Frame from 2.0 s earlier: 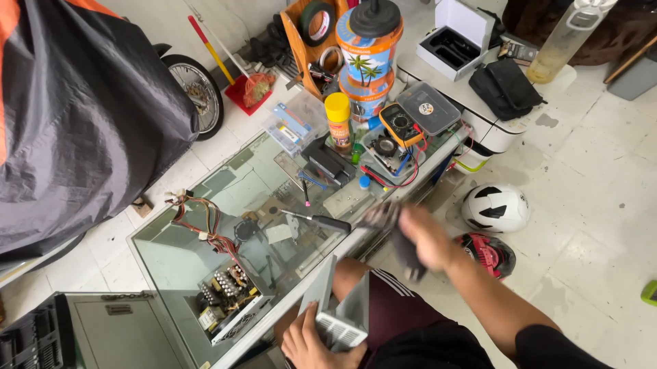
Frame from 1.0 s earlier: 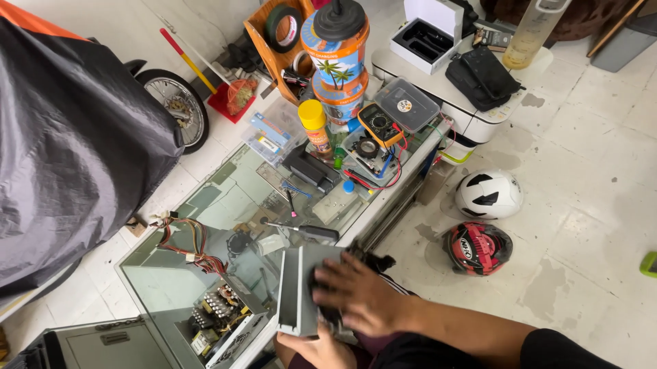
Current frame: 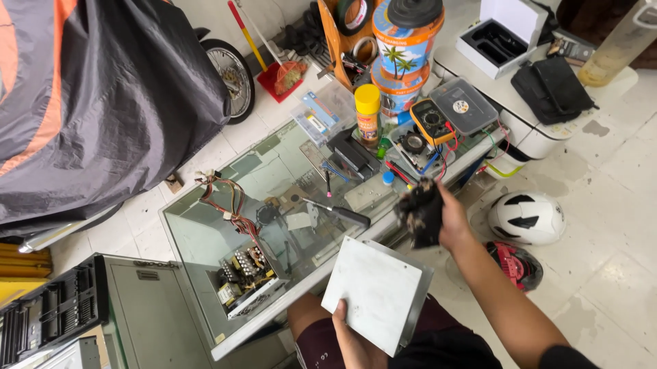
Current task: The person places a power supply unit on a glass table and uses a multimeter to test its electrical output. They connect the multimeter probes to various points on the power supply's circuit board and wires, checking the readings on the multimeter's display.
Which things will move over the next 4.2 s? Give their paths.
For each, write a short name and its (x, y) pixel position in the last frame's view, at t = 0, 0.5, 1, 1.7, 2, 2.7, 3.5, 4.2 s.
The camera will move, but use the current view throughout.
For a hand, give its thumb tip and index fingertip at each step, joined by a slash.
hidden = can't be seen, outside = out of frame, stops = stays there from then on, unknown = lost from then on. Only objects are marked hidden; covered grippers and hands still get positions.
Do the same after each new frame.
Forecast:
grey metal power supply cover: (376, 294) (394, 306) (333, 275) (489, 149) (476, 121) (253, 141) (267, 164) (267, 164)
dark patterned cloth: (421, 213) (390, 227) (399, 281) (462, 214) (480, 171) (297, 174) (286, 175) (354, 242)
left hand: (339, 301)/(353, 280) (343, 297)/(374, 290) (294, 296)/(310, 273) (394, 284)/(375, 252) (334, 321)/(318, 302) (239, 325)/(208, 329) outside/(188, 334) (346, 300)/(341, 281)
right hand: (437, 181)/(413, 186) (393, 219)/(364, 210) (442, 279)/(386, 254) (508, 170)/(484, 166) (509, 139)/(489, 132) (253, 131)/(273, 136) (267, 150)/(270, 153) (363, 246)/(365, 227)

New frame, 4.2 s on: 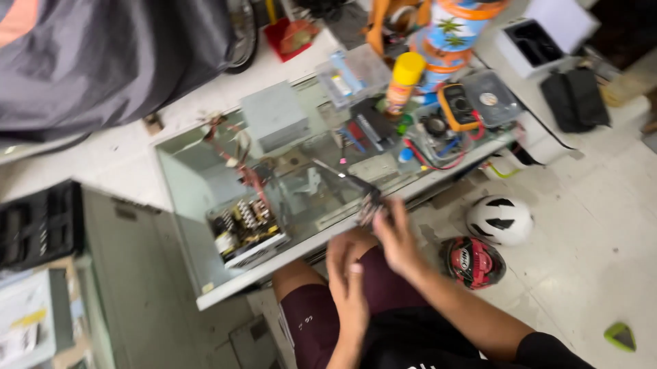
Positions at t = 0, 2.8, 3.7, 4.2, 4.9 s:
dark patterned cloth: (370, 208) (484, 106) (484, 106) (484, 106) hidden
orange and black multimeter: (458, 106) hidden (317, 284) (306, 290) (327, 265)
red multimeter probe: hidden (434, 167) (258, 293) (255, 307) (257, 293)
black multimeter probe: hidden hidden (246, 293) (241, 307) (237, 288)
left hand: (356, 263)/(351, 244) (457, 172)/(463, 172) (272, 327)/(285, 279) (269, 335)/(276, 289) (265, 298)/(276, 281)

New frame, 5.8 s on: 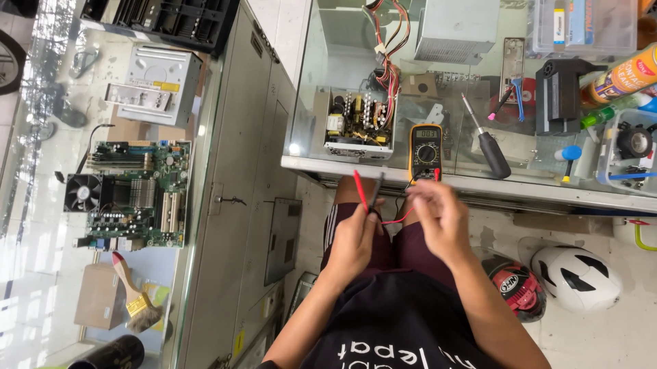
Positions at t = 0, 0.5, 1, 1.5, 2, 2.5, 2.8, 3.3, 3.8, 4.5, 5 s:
red multimeter probe: (360, 191) (366, 193) (366, 222) (357, 211) (345, 200) (350, 142) (357, 158) (334, 112) (337, 95) (338, 99) (340, 100)
black multimeter probe: (376, 192) (390, 199) (394, 215) (421, 220) (435, 202) (458, 153) (407, 165) (425, 149) (410, 157) (387, 179) (391, 217)
left hand: (373, 215)/(383, 204) (389, 230)/(383, 212) (369, 221)/(375, 215) (354, 212)/(355, 205) (343, 200)/(345, 194) (352, 140)/(352, 136) (355, 158)/(356, 156) (331, 115)/(330, 111) (338, 95)/(338, 90) (341, 97)/(340, 94) (344, 96)/(344, 95)
right hand: (417, 196)/(418, 181) (381, 213)/(391, 200) (388, 230)/(388, 212) (421, 229)/(413, 210) (434, 197)/(420, 196) (446, 152)/(453, 148) (395, 159)/(400, 156) (412, 143)/(416, 143) (398, 149)/(399, 148) (378, 170)/(375, 171) (381, 208)/(378, 208)

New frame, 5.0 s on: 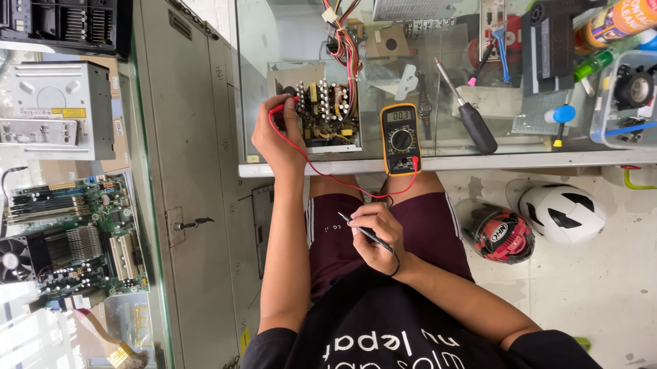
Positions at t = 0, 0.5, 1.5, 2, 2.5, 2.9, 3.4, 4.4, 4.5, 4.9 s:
red multimeter probe: (284, 105) (285, 106) (285, 106) (289, 108) (298, 106) (296, 107) (297, 107) (294, 111) (298, 113) (321, 104)
black multimeter probe: (368, 234) (376, 235) (385, 156) (398, 76) (346, 88) (346, 90) (345, 90) (356, 97) (354, 103) (352, 110)
left hand: (288, 100)/(288, 97) (288, 100)/(288, 99) (290, 101)/(288, 101) (299, 105)/(294, 103) (305, 104)/(302, 106) (304, 104)/(302, 109) (306, 104)/(304, 109) (303, 107)/(304, 108) (307, 110)/(307, 110) (329, 104)/(325, 104)
right hand: (355, 224)/(351, 225) (364, 229)/(361, 228) (370, 155)/(369, 150) (379, 81)/(381, 83) (340, 98)/(340, 99) (338, 100)/(337, 101) (338, 100)/(336, 101) (344, 107)/(342, 108) (344, 111)/(341, 112) (346, 115)/(341, 114)

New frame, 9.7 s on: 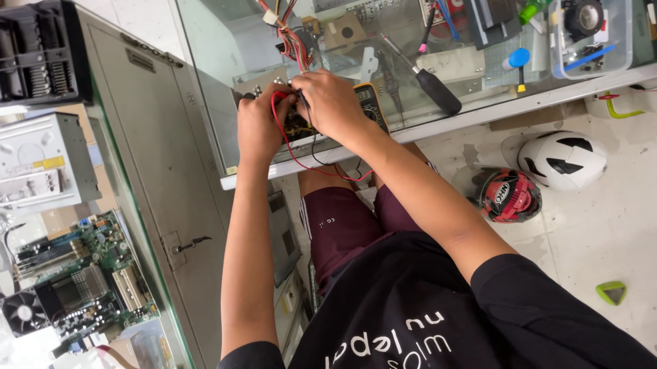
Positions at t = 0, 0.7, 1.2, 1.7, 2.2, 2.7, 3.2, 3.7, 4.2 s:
red multimeter probe: (281, 95) (281, 94) (281, 94) (254, 96) (251, 95) (251, 95) (251, 95) (253, 98) (248, 99)
black multimeter probe: (302, 97) (301, 97) (301, 98) (298, 123) (293, 129) stops
left hand: (288, 94)/(290, 96) (291, 98)/(292, 96) (292, 97)/(292, 95) (265, 90)/(267, 88) (258, 88)/(260, 89) (255, 89)/(258, 92) (256, 89)/(258, 94) (256, 89)/(258, 95) (250, 92)/(252, 97)
right hand: (301, 99)/(302, 97) (298, 95)/(299, 96) (296, 97)/(298, 94) (287, 114)/(286, 113) (280, 123)/(276, 117) (278, 125)/(281, 120) stops

